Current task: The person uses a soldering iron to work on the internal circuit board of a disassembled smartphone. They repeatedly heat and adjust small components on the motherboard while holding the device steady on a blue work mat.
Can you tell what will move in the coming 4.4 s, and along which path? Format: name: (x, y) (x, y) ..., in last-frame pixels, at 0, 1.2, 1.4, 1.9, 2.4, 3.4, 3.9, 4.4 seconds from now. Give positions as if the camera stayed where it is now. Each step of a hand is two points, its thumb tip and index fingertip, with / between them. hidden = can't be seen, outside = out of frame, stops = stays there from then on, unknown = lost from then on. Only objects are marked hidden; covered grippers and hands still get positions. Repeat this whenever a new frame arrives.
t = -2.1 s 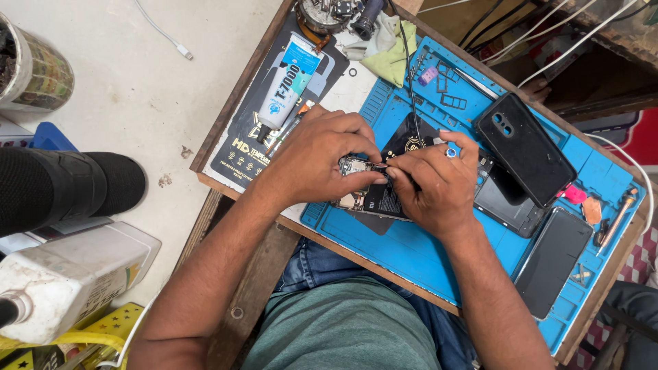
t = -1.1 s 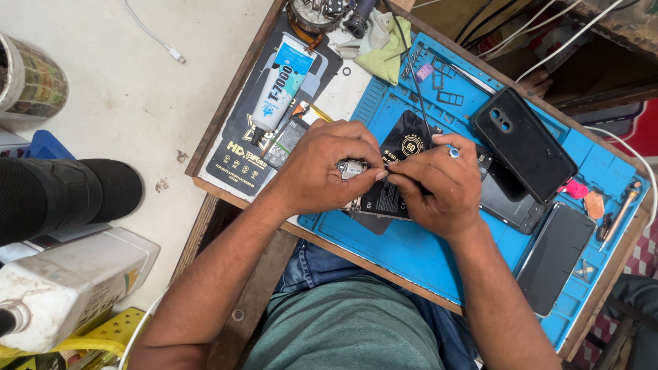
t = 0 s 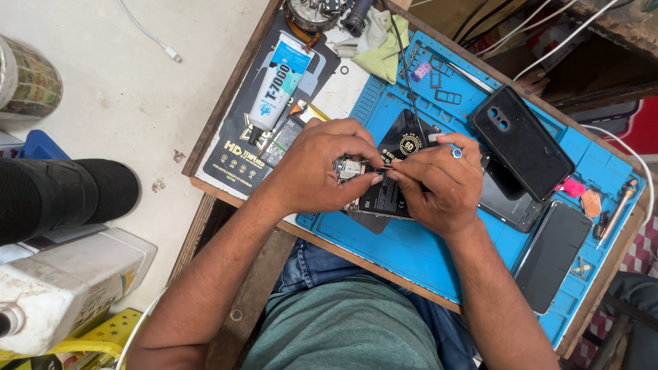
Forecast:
left hand: (375, 180)/(376, 166) (378, 174)/(375, 165) (374, 175)/(370, 169) (379, 171)/(378, 156) (385, 173)/(381, 168) (383, 157)/(364, 164) (392, 174)/(387, 165) (381, 165)/(378, 159)
right hand: (386, 171)/(396, 171) (387, 169)/(397, 169) (386, 170)/(397, 169) (400, 165)/(411, 163) (387, 174)/(397, 174) (389, 174)/(399, 177) (389, 174)/(401, 172) (391, 173)/(402, 171)

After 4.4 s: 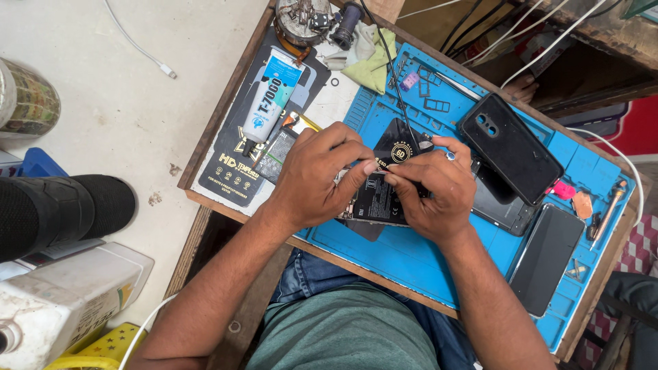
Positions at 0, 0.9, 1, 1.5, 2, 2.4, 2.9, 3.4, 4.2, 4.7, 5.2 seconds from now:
thin black cable with bare wire ends: (399, 92) (406, 89) (407, 90) (408, 91) (410, 91) stops
left hand: (373, 168)/(370, 162) (347, 171)/(362, 151) (347, 169)/(362, 151) (350, 165)/(360, 152) (348, 165)/(359, 150) (346, 167)/(361, 145) (347, 165)/(360, 145) (348, 163)/(360, 146) (350, 163)/(359, 151) stops
right hand: (384, 176)/(394, 173) (374, 174)/(377, 172) (373, 172)/(377, 171) stops

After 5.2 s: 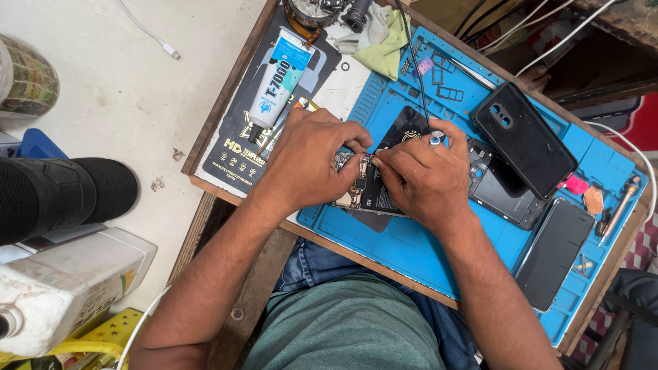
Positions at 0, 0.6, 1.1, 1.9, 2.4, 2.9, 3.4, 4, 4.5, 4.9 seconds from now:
thin black cable with bare wire ends: (422, 85) (422, 87) (423, 89) (421, 89) (421, 89) (420, 89) (422, 90) (420, 72) (418, 64) (419, 62)

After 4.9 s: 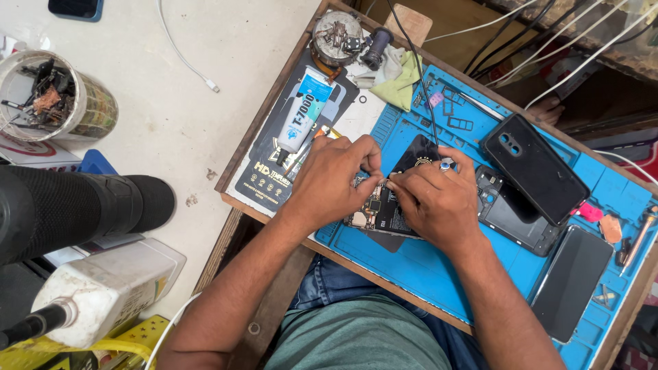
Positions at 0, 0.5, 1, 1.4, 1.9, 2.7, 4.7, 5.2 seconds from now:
right hand: (391, 185)/(394, 183) (390, 187)/(393, 185) (389, 189)/(393, 186) (388, 189)/(392, 186) (389, 188)/(394, 187) (389, 189)/(393, 187) outside outside

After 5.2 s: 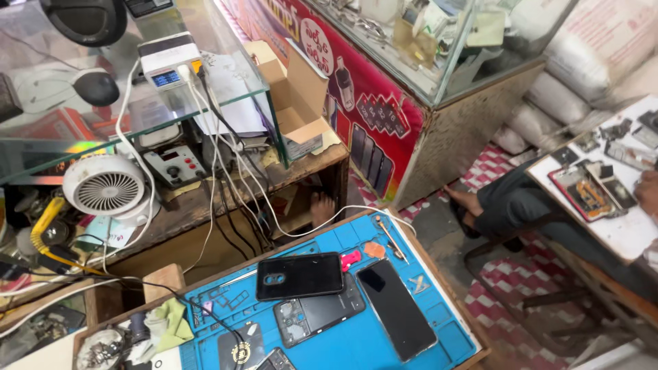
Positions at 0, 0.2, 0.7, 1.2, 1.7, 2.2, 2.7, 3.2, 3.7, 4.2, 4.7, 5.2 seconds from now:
thin black cable with bare wire ends: hidden hidden (182, 297) (182, 311) (184, 311) (160, 324) (146, 339) (159, 331) (147, 339) (139, 339) (147, 338) (153, 338)
right hand: (567, 190)/(572, 192) (552, 202)/(555, 203) (525, 239)/(528, 241) (497, 299)/(501, 301) (337, 351)/(342, 348) outside outside outside outside outside stops

